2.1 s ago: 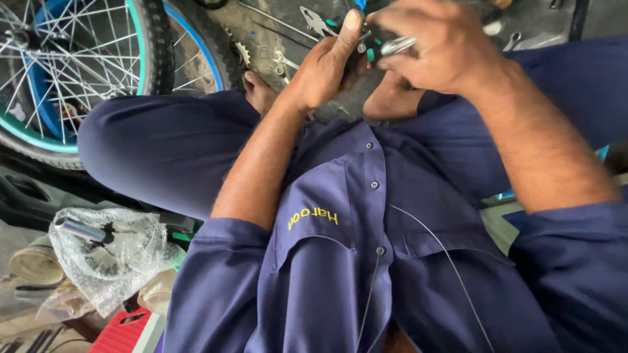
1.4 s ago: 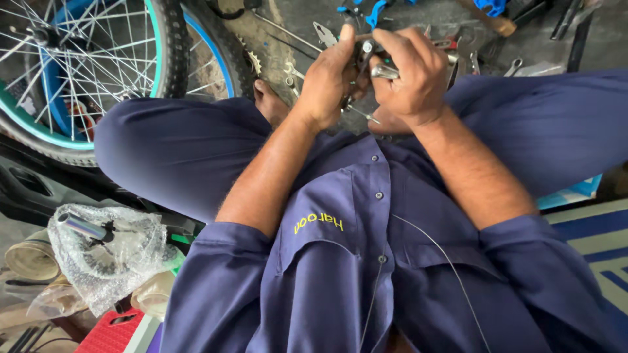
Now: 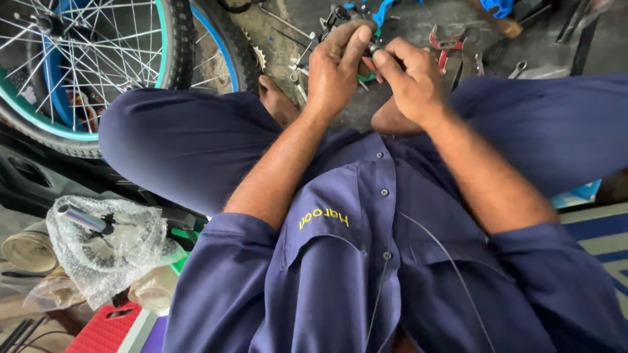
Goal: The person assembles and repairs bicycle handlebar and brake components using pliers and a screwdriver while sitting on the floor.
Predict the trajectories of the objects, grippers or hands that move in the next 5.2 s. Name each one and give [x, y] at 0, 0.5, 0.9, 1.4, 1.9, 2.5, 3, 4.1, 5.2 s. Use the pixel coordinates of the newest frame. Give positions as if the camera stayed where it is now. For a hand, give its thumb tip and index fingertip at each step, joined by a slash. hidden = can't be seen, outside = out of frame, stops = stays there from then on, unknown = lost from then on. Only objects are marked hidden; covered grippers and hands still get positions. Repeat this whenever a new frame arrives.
L-shaped metal socket wrench: [412, 74] [380, 88] [433, 20] [440, 18] [449, 61] outside [535, 14] [431, 62] [429, 58]
black brake caliper: [343, 41] [332, 42] [332, 44] [340, 40] [377, 52] outside outside stops
black brake caliper: [235, 5] [235, 5] [235, 5] [235, 5] [235, 5] [235, 5] outside [363, 64] [348, 39]
left hand: [366, 32]/[369, 28] [367, 28]/[370, 22] [370, 35]/[370, 25] [376, 38]/[377, 33] [368, 34]/[376, 46] outside [251, 3]/[245, 0] outside/[383, 33] [363, 63]/[354, 14]
right hand: [378, 58]/[382, 69] [371, 55]/[373, 69] [377, 54]/[392, 57] [384, 58]/[399, 62] [383, 66]/[395, 48] outside [464, 19]/outside [401, 46]/[384, 38] [389, 48]/[401, 41]

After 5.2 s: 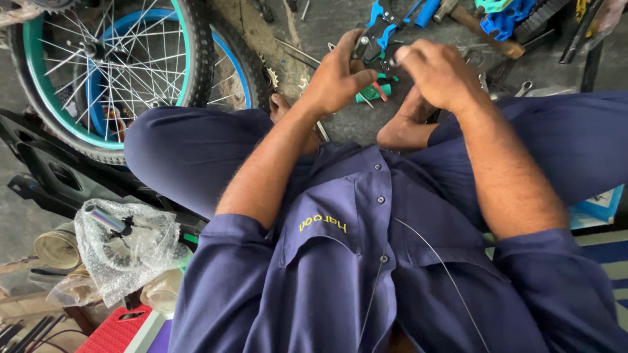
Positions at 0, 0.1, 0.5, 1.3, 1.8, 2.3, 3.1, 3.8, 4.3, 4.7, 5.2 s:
L-shaped metal socket wrench: [437, 74] [434, 69] [394, 105] [431, 89] [437, 79] [462, 101] [383, 100] [421, 92] [413, 95] [425, 75] [430, 77]
black brake caliper: [359, 54] [363, 54] [368, 56] [378, 76] [384, 71] [364, 63] [359, 52] [363, 49] [368, 42] [370, 50] [360, 52]
left hand: [374, 78]/[366, 33] [373, 79]/[363, 30] [370, 92]/[369, 38] [372, 114]/[384, 48] [390, 93]/[390, 35] [363, 39]/[382, 45] [372, 41]/[380, 34] [380, 48]/[386, 42] [383, 49]/[387, 42] [384, 48]/[383, 44] [387, 52]/[385, 47]
right hand: [398, 64]/[411, 58] [404, 53]/[404, 59] [386, 69]/[382, 83] [405, 89]/[393, 68] [392, 66]/[406, 51] [398, 90]/[422, 73] [382, 62]/[389, 68] [387, 68]/[390, 78] [388, 66]/[385, 78] [385, 82]/[401, 85] [379, 77]/[393, 84]

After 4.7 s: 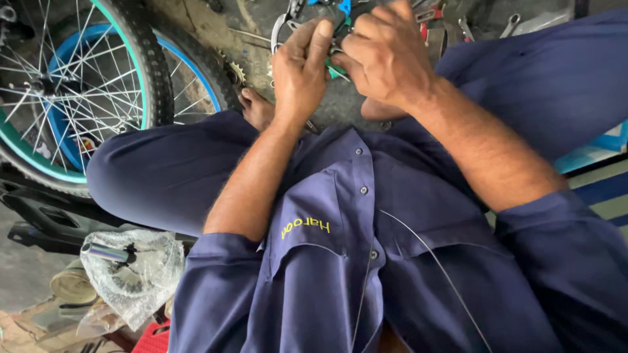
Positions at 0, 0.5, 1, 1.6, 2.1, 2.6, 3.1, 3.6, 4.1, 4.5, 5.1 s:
L-shaped metal socket wrench: [383, 39] [392, 38] outside [396, 28] [356, 76] [387, 52] [360, 77] [407, 53] [389, 48] [399, 38] [376, 83]
black brake caliper: [306, 34] [301, 37] [301, 30] [312, 43] [319, 35] [315, 45] [315, 47] [346, 58] [334, 57] [333, 56] [318, 43]
left hand: [329, 21]/[330, 15] [334, 25]/[333, 18] [330, 23]/[333, 12] [291, 7]/[325, 12] [307, 10]/[337, 18] [307, 8]/[331, 32] [320, 17]/[338, 29] [342, 42]/[347, 82] [306, 17]/[357, 32] [331, 28]/[353, 43] [333, 32]/[337, 32]
right hand: [341, 59]/[360, 57] [336, 53]/[354, 56] [344, 43]/[363, 44] [352, 37]/[363, 11] [320, 62]/[329, 50] [356, 30]/[362, 35] [347, 36]/[351, 57] [350, 83]/[356, 57] [355, 48]/[345, 28] [354, 48]/[353, 16] [348, 62]/[357, 73]

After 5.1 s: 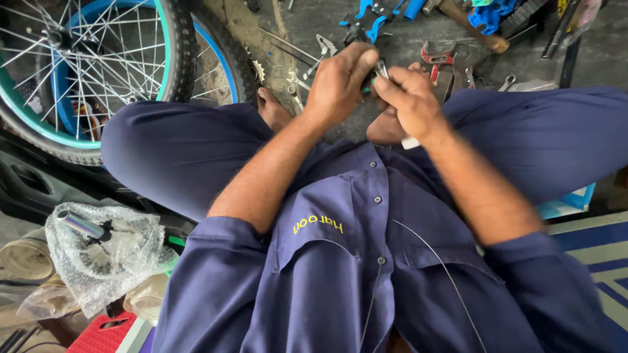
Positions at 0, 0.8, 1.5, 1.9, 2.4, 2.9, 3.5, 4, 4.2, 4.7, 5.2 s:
L-shaped metal socket wrench: [395, 106] [421, 83] [417, 76] [443, 86] [424, 55] [420, 55] [376, 101] [383, 94] [417, 61] [409, 78] [401, 85]
black brake caliper: [351, 59] [361, 76] [366, 72] [350, 56] [357, 57] [345, 50] [340, 51] [332, 49] [330, 50] [334, 44] [341, 43]
left hand: [370, 53]/[369, 54] [370, 50]/[386, 56] [365, 44]/[396, 45] [350, 26]/[371, 17] [363, 39]/[378, 35] [365, 36]/[378, 38] [361, 40]/[372, 31] [365, 47]/[375, 36] [360, 43]/[370, 33] [365, 42]/[372, 34] [370, 43]/[376, 35]
right hand: [375, 81]/[379, 94] [390, 75]/[380, 64] [374, 65]/[381, 47] [388, 78]/[408, 69] [381, 64]/[399, 66] [387, 63]/[398, 57] [369, 69]/[369, 82] [368, 61]/[376, 64] [370, 61]/[383, 63] [375, 64]/[382, 69] [373, 65]/[373, 67]

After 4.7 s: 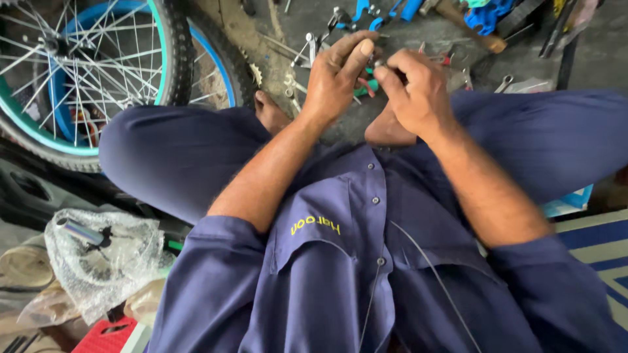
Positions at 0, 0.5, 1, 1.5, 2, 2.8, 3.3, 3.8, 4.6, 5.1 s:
L-shaped metal socket wrench: [412, 83] [404, 91] [404, 92] [410, 86] [435, 86] [423, 108] [455, 43] [418, 80] [566, 1] [518, 16]
black brake caliper: [339, 47] [345, 47] [348, 49] [343, 51] [360, 65] [353, 50] [343, 47] [342, 54] outside outside
left hand: [370, 46]/[377, 38] [375, 48]/[381, 40] [378, 52]/[386, 44] [375, 55]/[377, 49] [356, 34]/[376, 50] [361, 35]/[374, 33] [375, 47]/[377, 38] [374, 53]/[375, 47] outside outside
right hand: [379, 68]/[386, 74] [377, 69]/[377, 72] [380, 71]/[382, 84] [368, 74]/[377, 80] [401, 73]/[411, 70] [422, 60]/[408, 81] [377, 71]/[396, 73] [371, 72]/[385, 77] [519, 22]/outside [475, 28]/[493, 10]

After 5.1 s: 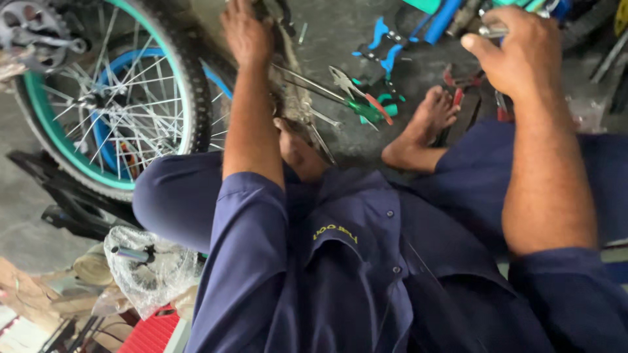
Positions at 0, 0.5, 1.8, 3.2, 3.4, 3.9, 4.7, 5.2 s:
L-shaped metal socket wrench: [515, 29] [472, 33] [416, 84] [403, 145] [400, 142] [494, 110] [429, 117] [407, 106]
black brake caliper: [245, 12] [278, 47] [353, 91] [366, 108] [363, 101] [372, 121] [370, 115] [349, 104]
left hand: [269, 21]/outside [275, 31]/[270, 32] [365, 116]/[377, 61] [369, 121]/[374, 78] [373, 115]/[373, 70] [379, 146]/[394, 130] [384, 140]/[375, 65] [338, 69]/[368, 65]
right hand: [470, 45]/[488, 25] [428, 34]/[445, 28] [370, 77]/[381, 48] [384, 103]/[382, 115] [388, 111]/[382, 126] [429, 144]/[438, 139] [387, 116]/[385, 99] [363, 97]/[367, 78]

